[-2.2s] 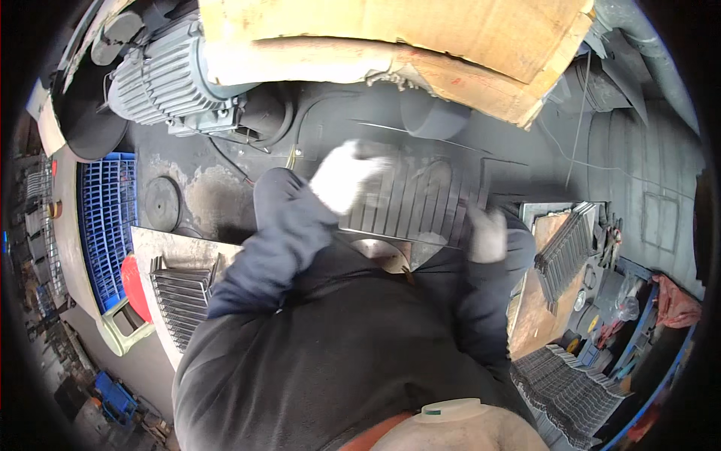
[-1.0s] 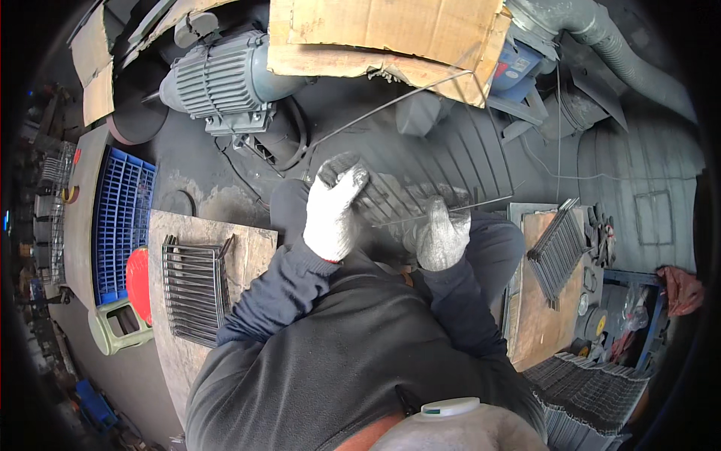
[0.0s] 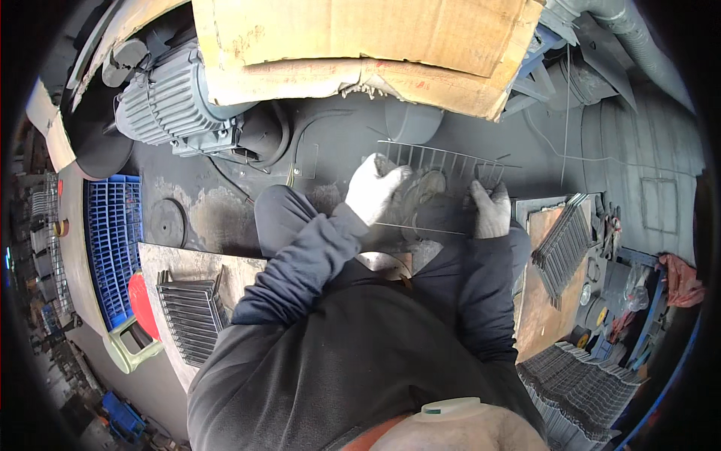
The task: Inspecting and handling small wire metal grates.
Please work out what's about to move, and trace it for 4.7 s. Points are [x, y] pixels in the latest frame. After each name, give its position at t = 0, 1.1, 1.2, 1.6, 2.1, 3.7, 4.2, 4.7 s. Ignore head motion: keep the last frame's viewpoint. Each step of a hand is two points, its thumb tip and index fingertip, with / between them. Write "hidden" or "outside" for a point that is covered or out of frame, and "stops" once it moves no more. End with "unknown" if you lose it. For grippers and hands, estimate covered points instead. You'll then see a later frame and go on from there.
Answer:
wire metal grate: [434, 188] [430, 194] [412, 192] [449, 205] [290, 230] [395, 207] [405, 187] [308, 195]
left hand: [403, 171]/[394, 170] [399, 173]/[398, 172] [374, 168]/[374, 174] [416, 176]/[414, 176] [243, 219]/[238, 221] [332, 192]/[342, 196] [346, 166]/[360, 165] [244, 185]/[252, 177]
right hand: [475, 181]/[478, 173] [481, 198]/[478, 186] [458, 197]/[457, 185] [494, 224]/[493, 209] [366, 213]/[384, 187] [486, 205]/[460, 194] [473, 217]/[473, 204] [384, 208]/[371, 174]

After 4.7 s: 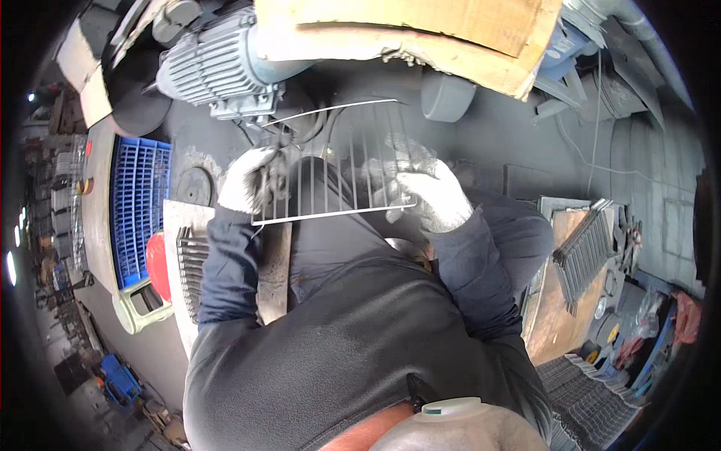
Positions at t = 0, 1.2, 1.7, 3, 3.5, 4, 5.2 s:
wire metal grate: [335, 161] [404, 210] [413, 206] [593, 246] [594, 246] [586, 252] [586, 252]
wire metal grate: [204, 275] [204, 275] [204, 275] [204, 275] [204, 275] [227, 274] [250, 269]
left hand: [272, 149]/[281, 143] [331, 178]/[351, 162] [349, 166]/[368, 168] [210, 222]/[212, 209] [174, 245]/[170, 237] [172, 275]/[170, 272] [193, 233]/[191, 222]
right hand: [409, 176]/[397, 145] [485, 223]/[475, 194] [493, 205]/[474, 191] [578, 273]/[584, 257] [561, 264]/[580, 258] [560, 263]/[574, 260] [540, 290]/[558, 288]

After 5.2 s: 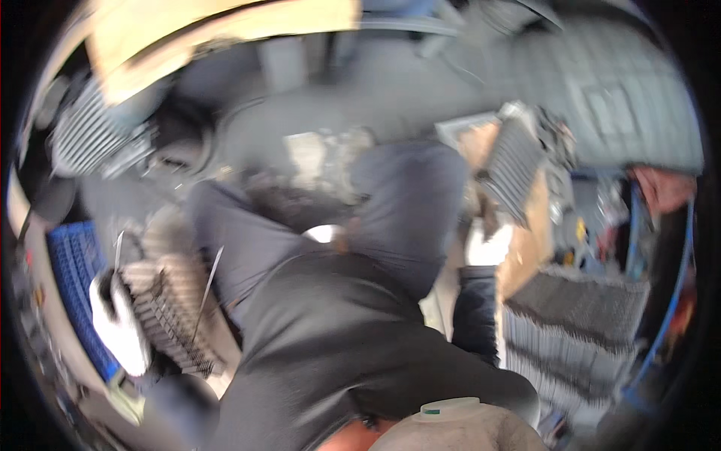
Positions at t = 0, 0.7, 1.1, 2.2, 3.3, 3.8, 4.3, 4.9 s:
wire metal grate: [167, 295] [256, 226] [260, 209] [351, 130] [355, 138] [351, 142] [352, 143] [204, 194]
left hand: [111, 279]/[109, 270] [163, 211]/[159, 199] [243, 180]/[236, 168] [304, 122]/[299, 122] [308, 121]/[303, 126] [301, 126]/[299, 128] [297, 134]/[298, 124] [158, 204]/[157, 206]
right hand: [480, 220]/[500, 211] [469, 243]/[492, 223] [500, 205]/[499, 210] [386, 112]/[388, 102] [385, 111]/[388, 104] [397, 115]/[394, 106] [393, 132]/[391, 126] [258, 172]/[254, 154]

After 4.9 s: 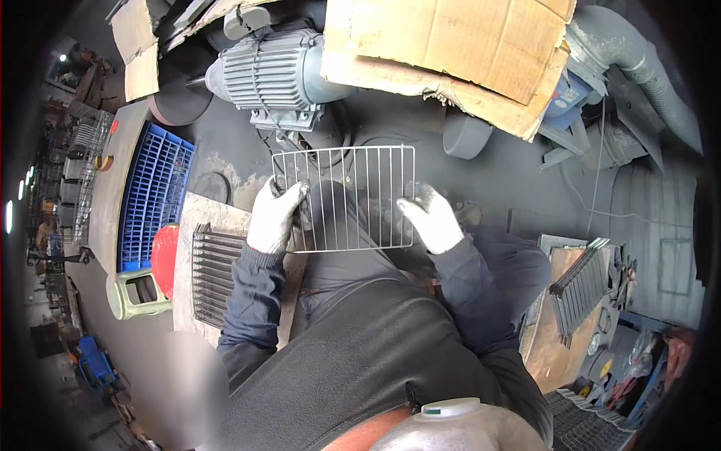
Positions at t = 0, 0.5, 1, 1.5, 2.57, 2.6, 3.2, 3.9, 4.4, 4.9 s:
wire metal grate: [345, 198] [454, 184] [438, 217] [455, 201] [437, 193] [424, 190] [416, 230] [435, 198] [445, 218] [429, 236]
left hand: [303, 183]/[299, 184] [396, 210]/[335, 171] [402, 200]/[395, 200] [433, 181]/[429, 177] [408, 173]/[412, 174] [390, 170]/[394, 172] [377, 209]/[377, 211] [398, 178]/[402, 184] [402, 205]/[408, 196] [387, 224]/[393, 214]
right hand: [399, 206]/[400, 190] [485, 224]/[491, 205] [519, 235]/[533, 222] [492, 198]/[493, 192] [485, 194]/[479, 189] [468, 187]/[462, 183] [468, 227]/[466, 214] [486, 194]/[477, 195] [496, 225]/[492, 203] [485, 236]/[485, 217]

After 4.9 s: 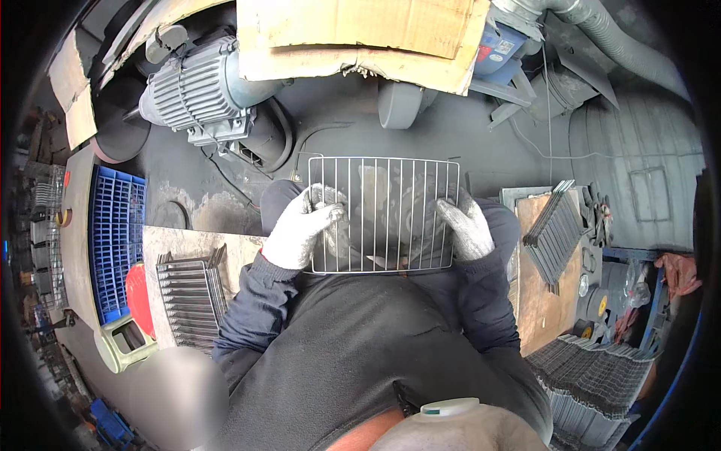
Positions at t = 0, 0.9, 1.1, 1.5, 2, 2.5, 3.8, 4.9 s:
wire metal grate: [383, 214] [386, 206] [393, 204] [403, 186] [417, 160] [370, 164] [559, 229] [556, 234]
wire metal grate: [189, 297] [189, 297] [189, 297] [189, 297] [189, 297] [189, 297] [189, 297] [214, 273]
left hand: [336, 211]/[340, 200] [341, 190]/[348, 187] [351, 198]/[355, 191] [355, 187]/[355, 183] [388, 160]/[370, 157] [341, 170]/[330, 173] [151, 291]/[152, 285] [165, 256]/[162, 245]
right hand: [442, 202]/[437, 182] [442, 201]/[431, 193] [448, 205]/[441, 191] [450, 191]/[453, 176] [448, 152]/[452, 142] [405, 153]/[409, 146] [540, 254]/[552, 245] [455, 179]/[459, 161]

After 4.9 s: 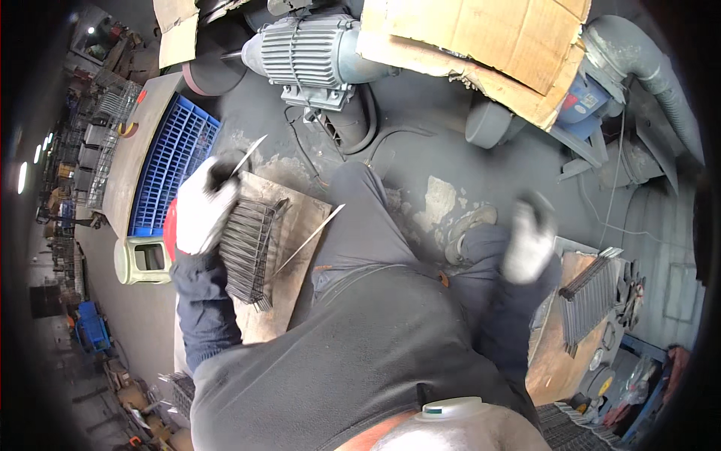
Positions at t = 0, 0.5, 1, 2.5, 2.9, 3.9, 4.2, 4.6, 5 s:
wire metal grate: [274, 214] [439, 176] [476, 191] [487, 205] [476, 202] [505, 224] [473, 203] [468, 202] [494, 178]
left hand: [233, 181]/[234, 170] [399, 162]/[385, 136] [448, 164]/[442, 162] [467, 171]/[463, 169] [457, 158]/[457, 165] [471, 200]/[472, 187] [429, 190]/[424, 178] [446, 203]/[443, 174] [450, 184]/[444, 174]
right hand: [522, 206]/[530, 191] [489, 179]/[488, 175] [515, 185]/[518, 180] [529, 190]/[528, 187] [519, 202]/[525, 188] [551, 241]/[561, 227] [521, 222]/[528, 212] [492, 225]/[500, 212] [500, 220]/[509, 203]

